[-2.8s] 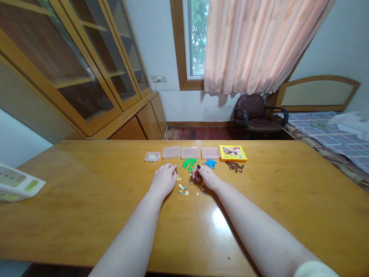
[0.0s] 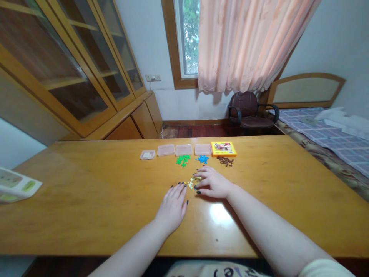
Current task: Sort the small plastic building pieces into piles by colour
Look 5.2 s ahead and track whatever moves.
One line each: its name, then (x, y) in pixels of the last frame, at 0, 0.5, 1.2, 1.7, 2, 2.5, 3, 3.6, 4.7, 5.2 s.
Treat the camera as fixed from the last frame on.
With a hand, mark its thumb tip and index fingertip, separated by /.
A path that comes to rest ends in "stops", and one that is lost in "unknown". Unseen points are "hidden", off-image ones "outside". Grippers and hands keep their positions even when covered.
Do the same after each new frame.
pile of small yellow and white building pieces: (192, 183) (196, 180) (195, 179) (200, 178) hidden hidden hidden (163, 164) stops
left hand: (185, 202)/(187, 189) (196, 214)/(200, 193) (221, 192)/(216, 175) (206, 183)/(202, 168) (207, 194)/(206, 176) (202, 193)/(200, 176) (174, 175)/(173, 163) (174, 179)/(175, 164) (155, 169)/(153, 160) (153, 171)/(152, 166)
right hand: (199, 193)/(196, 190) (203, 175)/(202, 178) (225, 157)/(218, 163) (223, 157)/(218, 163) (212, 163)/(209, 170) (209, 165)/(207, 174) (206, 168)/(206, 178) (193, 187)/(191, 173) (179, 171)/(174, 170) (177, 171)/(173, 173)

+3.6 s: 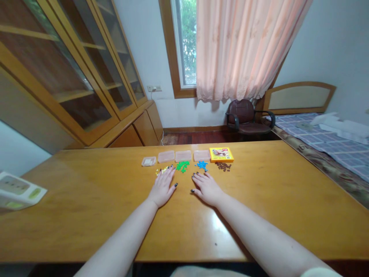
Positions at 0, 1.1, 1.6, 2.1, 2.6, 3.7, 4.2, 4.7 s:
left hand: (175, 184)/(175, 170) (156, 175)/(154, 167) (154, 178)/(153, 172) (156, 181)/(159, 173) (149, 176)/(150, 171) (157, 175)/(157, 169) (156, 177)/(156, 172) (160, 175)/(161, 168)
right hand: (192, 192)/(191, 178) (179, 177)/(174, 176) (177, 177)/(173, 178) (176, 177)/(175, 181) stops

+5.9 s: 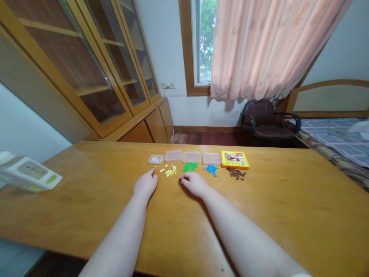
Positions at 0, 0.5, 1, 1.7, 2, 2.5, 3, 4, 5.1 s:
left hand: (154, 175)/(155, 169) (165, 175)/(167, 167) (163, 179)/(167, 171) (157, 177)/(157, 170) (156, 176)/(156, 171) (158, 174)/(159, 168) (162, 179)/(165, 175) (173, 182)/(169, 172) (172, 179)/(172, 172)

